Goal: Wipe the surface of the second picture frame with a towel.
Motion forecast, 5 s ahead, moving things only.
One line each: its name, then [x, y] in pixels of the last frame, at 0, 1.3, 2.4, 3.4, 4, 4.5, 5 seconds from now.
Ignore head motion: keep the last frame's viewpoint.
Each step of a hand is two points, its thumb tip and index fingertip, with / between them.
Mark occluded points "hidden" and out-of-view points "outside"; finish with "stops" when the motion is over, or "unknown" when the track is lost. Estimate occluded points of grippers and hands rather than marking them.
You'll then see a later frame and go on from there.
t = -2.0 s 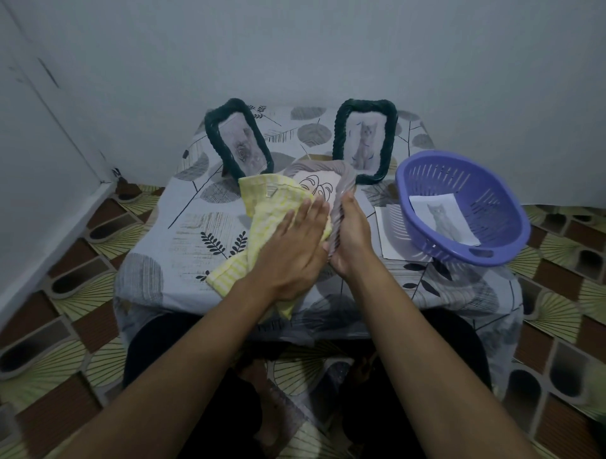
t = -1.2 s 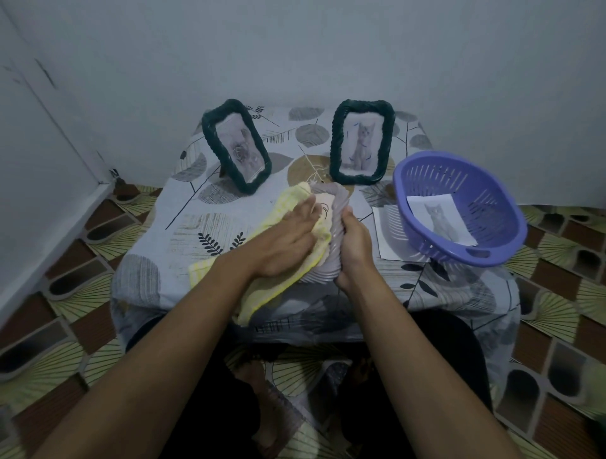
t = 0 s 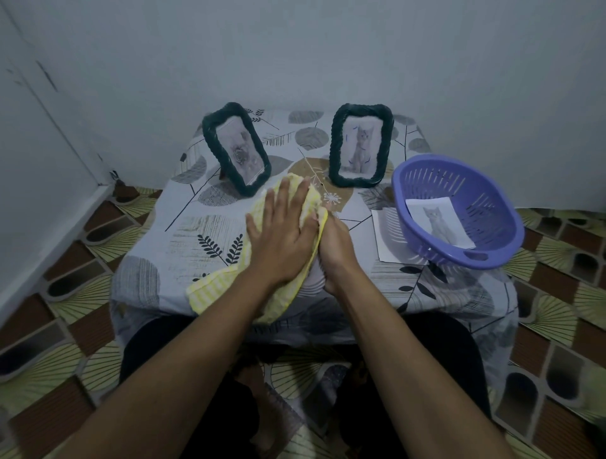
yellow checked towel: [265, 251] [268, 260] [262, 251] [273, 258] [281, 268] [269, 287] [259, 288]
mauve picture frame with leaf drawing: [295, 241] [315, 218] [303, 229] [307, 234] [320, 213] [309, 214] [304, 242]
left hand: [312, 212]/[306, 178] [318, 248]/[314, 211] [305, 207]/[286, 175] [319, 243]/[318, 205] [279, 214]/[276, 217] [256, 203]/[263, 198] [267, 207]/[270, 197]
right hand: [322, 203]/[297, 209] [346, 194]/[331, 214] [329, 204]/[308, 213] [337, 210]/[315, 218] [359, 201]/[336, 210] [365, 213]/[344, 206] [346, 213]/[317, 222]

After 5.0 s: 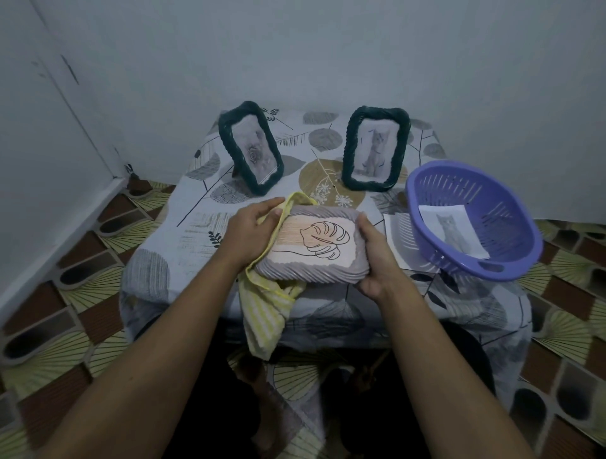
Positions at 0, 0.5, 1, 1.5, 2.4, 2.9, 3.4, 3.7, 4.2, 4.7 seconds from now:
yellow checked towel: [268, 289] [281, 251] [268, 270] [267, 275] [224, 230] [223, 229] [212, 233] stops
mauve picture frame with leaf drawing: [314, 244] [309, 237] [319, 223] [334, 224] [325, 222] [320, 221] [322, 219] [325, 214] [315, 219] [315, 214]
left hand: [279, 207]/[282, 198] [323, 242]/[316, 211] [283, 208]/[279, 184] [250, 235]/[261, 228] [208, 234]/[207, 215] [226, 228]/[214, 219] [295, 235]/[297, 215] [305, 223]/[304, 224] [300, 218]/[290, 212] [329, 233]/[296, 205]
right hand: [358, 217]/[328, 224] [351, 214]/[325, 215] [367, 212]/[340, 213] [382, 219]/[358, 218] [372, 222]/[349, 219] [363, 216]/[343, 214] [377, 209]/[342, 211] [356, 216]/[351, 219] [343, 221]/[339, 212] [336, 223]/[340, 211]

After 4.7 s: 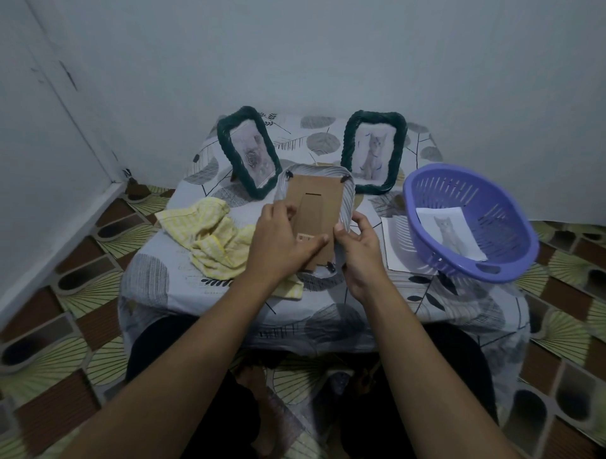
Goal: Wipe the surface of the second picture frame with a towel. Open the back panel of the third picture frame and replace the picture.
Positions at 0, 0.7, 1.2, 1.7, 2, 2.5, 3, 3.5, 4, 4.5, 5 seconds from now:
mauve picture frame with leaf drawing: [313, 218] [322, 211] [326, 210] [323, 214] [314, 212] [306, 178] [307, 152] [301, 151] stops
left hand: [328, 236]/[295, 209] [319, 205]/[302, 206] [311, 216]/[324, 212] [285, 224]/[290, 229] [282, 193]/[306, 219] [272, 156]/[299, 164] [275, 130]/[301, 143] [268, 129]/[292, 141] [267, 127]/[289, 141] [267, 127]/[276, 148] [250, 172]/[228, 166]
right hand: [335, 226]/[338, 214] [351, 213]/[343, 206] [337, 218]/[316, 222] [345, 217]/[331, 222] [344, 210]/[338, 204] [328, 198]/[341, 176] [316, 174]/[337, 152] [309, 172]/[331, 152] [312, 172]/[333, 151] [297, 172]/[300, 154] [270, 190]/[264, 175]

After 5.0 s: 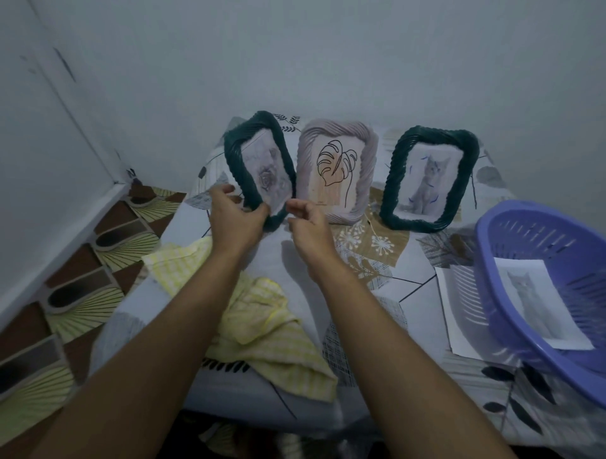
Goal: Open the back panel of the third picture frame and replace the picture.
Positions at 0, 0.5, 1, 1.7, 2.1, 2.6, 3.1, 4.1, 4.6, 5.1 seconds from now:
green picture frame with fluffy cat photo: [261, 170] [239, 169] [240, 165] [241, 162] [239, 161] stops
green picture frame with sitting kitten photo: [429, 179] [429, 179] [429, 179] [429, 179] [429, 179] [429, 179] [429, 179] [429, 179] [442, 173] [406, 227]
left hand: [269, 203]/[241, 192] [216, 190]/[220, 184] [175, 150]/[228, 167] [175, 142]/[233, 159] [177, 142]/[231, 160] [191, 162]/[196, 169] [309, 209]/[311, 207] [411, 199]/[387, 155] [415, 191]/[404, 142] [371, 221]/[390, 175]
right hand: [293, 228]/[285, 206] [257, 216]/[268, 184] [260, 201]/[275, 176] [271, 199]/[275, 172] [259, 201]/[270, 172] [249, 196]/[258, 176] [332, 204]/[329, 191] [461, 187]/[463, 186] [475, 187]/[486, 188] [446, 250]/[414, 243]

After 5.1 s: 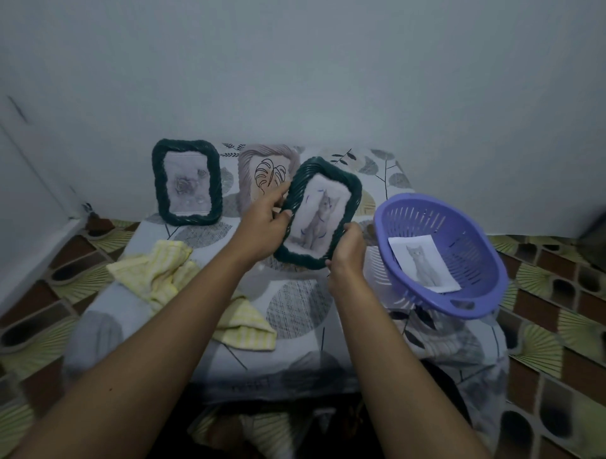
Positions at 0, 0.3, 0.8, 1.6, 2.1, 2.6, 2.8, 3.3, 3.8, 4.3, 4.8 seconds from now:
green picture frame with sitting kitten photo: [317, 214] [290, 230] [279, 220] [289, 255] [302, 254] [303, 275] [293, 281] [285, 284] stops
left hand: [287, 209]/[296, 176] [265, 231]/[269, 213] [266, 252]/[266, 235] [248, 235]/[256, 268] [289, 260]/[282, 249] [297, 285]/[282, 273] [285, 286]/[262, 276] [277, 287]/[259, 284] [270, 269]/[253, 263] [263, 247]/[262, 243] [264, 241]/[264, 245]
right hand: [343, 225]/[327, 226] [318, 244]/[314, 238] [284, 210]/[290, 220] [330, 226]/[331, 233] [293, 261]/[331, 234] [301, 286]/[334, 255] [297, 288]/[323, 260] [290, 288]/[314, 260] [292, 287]/[300, 256] stops

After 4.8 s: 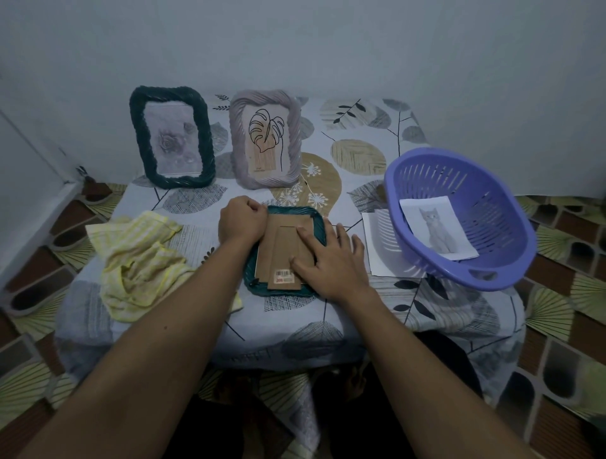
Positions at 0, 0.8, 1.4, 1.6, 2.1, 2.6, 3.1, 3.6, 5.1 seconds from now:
left hand: [262, 205]/[262, 210] [280, 245]/[246, 215] [279, 246]/[247, 217] [279, 245]/[248, 217] [280, 245]/[248, 217] [280, 246]/[248, 216] [262, 265]/[264, 252] [265, 300]/[257, 279] [280, 252]/[246, 222]
right hand: [293, 256]/[300, 223] [296, 251]/[301, 224] [309, 209]/[318, 214] [312, 211]/[318, 213] [322, 212]/[321, 211] [303, 245]/[306, 221] [298, 249]/[300, 228] [299, 249]/[301, 228] [317, 244]/[316, 223]

